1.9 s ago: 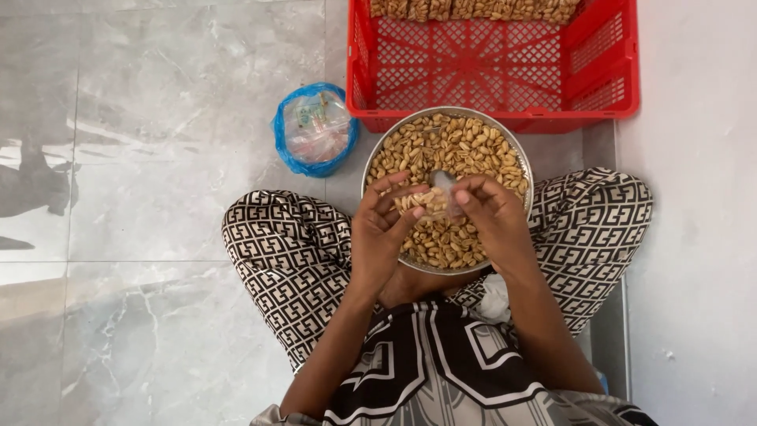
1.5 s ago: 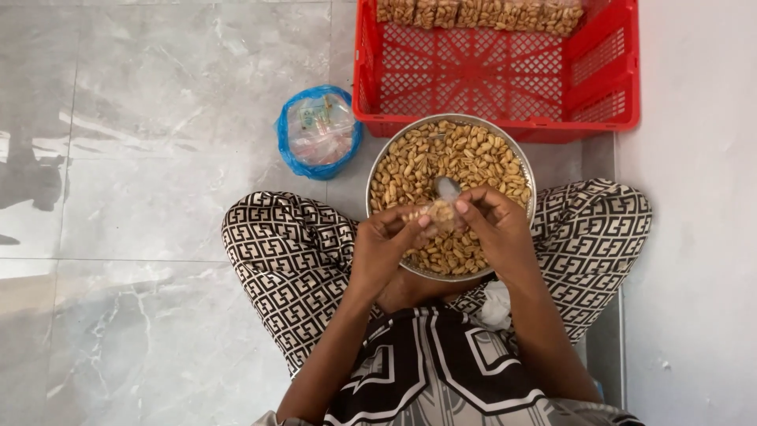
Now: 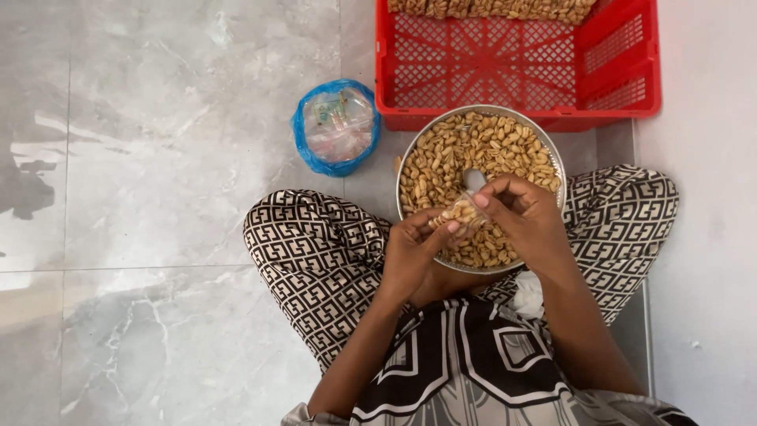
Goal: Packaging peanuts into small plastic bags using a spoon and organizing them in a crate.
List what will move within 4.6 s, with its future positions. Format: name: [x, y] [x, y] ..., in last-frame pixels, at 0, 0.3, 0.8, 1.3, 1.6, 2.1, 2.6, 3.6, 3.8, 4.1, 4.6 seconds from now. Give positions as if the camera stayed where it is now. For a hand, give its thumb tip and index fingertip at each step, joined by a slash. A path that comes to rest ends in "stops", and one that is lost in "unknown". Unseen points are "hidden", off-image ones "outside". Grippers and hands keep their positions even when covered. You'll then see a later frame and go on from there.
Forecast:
small clear plastic bag of peanuts: [458, 217] [465, 218] [476, 223] [463, 202] [475, 201] [474, 198] [472, 207] [479, 210] stops
left hand: [458, 222]/[454, 209] [465, 228]/[462, 212] [478, 236]/[476, 222] [471, 215]/[457, 207] [478, 208]/[470, 199] [474, 198]/[468, 188] [469, 205]/[466, 199] [467, 201]/[466, 200] [468, 200]/[468, 201] [467, 197]/[469, 199] [493, 192]/[485, 196]
right hand: [478, 196]/[478, 207] [480, 199]/[480, 206] [489, 198]/[486, 206] [471, 211]/[468, 196] [479, 202]/[479, 202] [481, 209]/[485, 214] [477, 207]/[477, 204] [498, 190]/[498, 195] [498, 188]/[497, 195] [499, 187]/[489, 193] [493, 192]/[485, 204]

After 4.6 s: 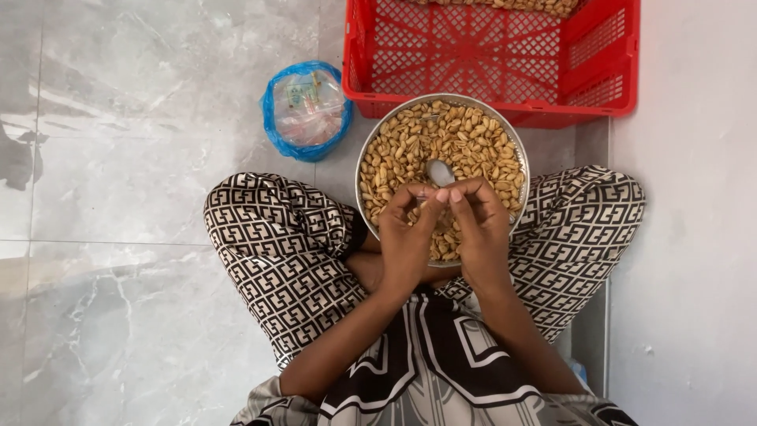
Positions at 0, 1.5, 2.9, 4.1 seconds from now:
small clear plastic bag of peanuts: [440, 208] [427, 180] [432, 202] [431, 204]
left hand: [451, 194]/[445, 197] [410, 179]/[424, 164] [417, 189]/[419, 187] [420, 189]/[436, 193]
right hand: [454, 193]/[446, 204] [427, 194]/[444, 166] [455, 186]/[447, 192] [446, 183]/[440, 191]

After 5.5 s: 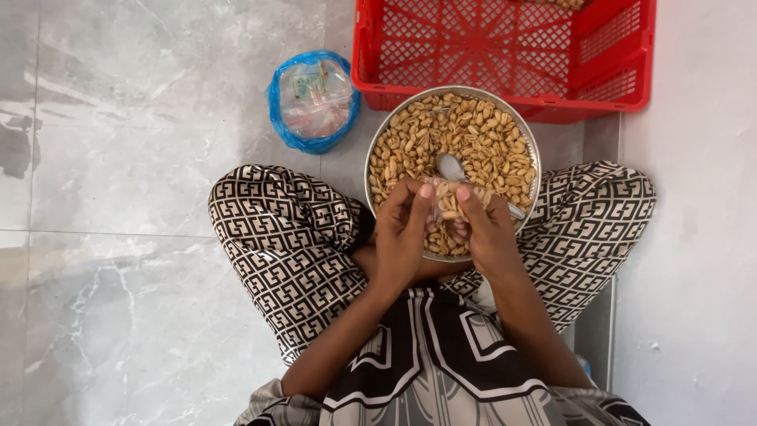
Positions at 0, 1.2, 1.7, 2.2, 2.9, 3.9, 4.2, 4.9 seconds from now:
small clear plastic bag of peanuts: [451, 200] [443, 204] [449, 209] [436, 208] [439, 209] [434, 210] [434, 211] [437, 205]
left hand: [426, 186]/[436, 199] [424, 191]/[429, 212] [424, 192]/[429, 211] [415, 192]/[422, 217] [435, 211]/[432, 226] [423, 194]/[442, 202] [419, 198]/[437, 201] [428, 191]/[421, 171]
right hand: [461, 188]/[472, 224] [466, 193]/[441, 217] [439, 216]/[427, 227] [463, 195]/[460, 234] [445, 202]/[433, 198] [437, 194]/[442, 193] [446, 187]/[440, 198] [443, 190]/[436, 180]

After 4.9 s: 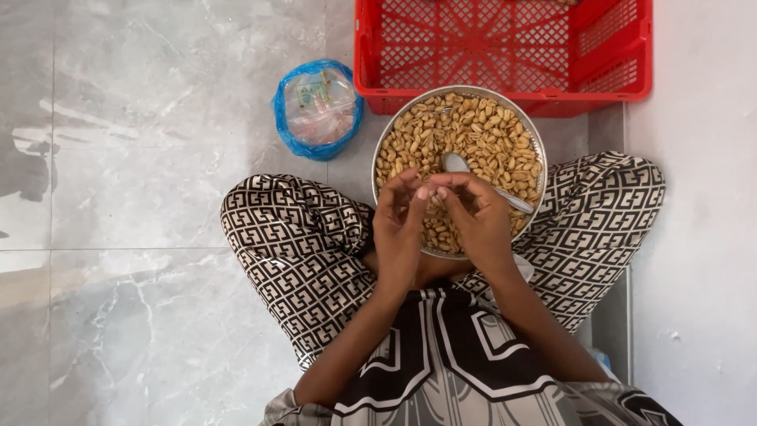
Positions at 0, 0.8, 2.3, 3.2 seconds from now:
left hand: [424, 191]/[417, 172] [462, 215]/[451, 192] [420, 198]/[423, 188] [382, 206]/[393, 204]
right hand: [439, 190]/[432, 180] [461, 181]/[450, 189] [462, 180]/[458, 185] [477, 181]/[475, 184]

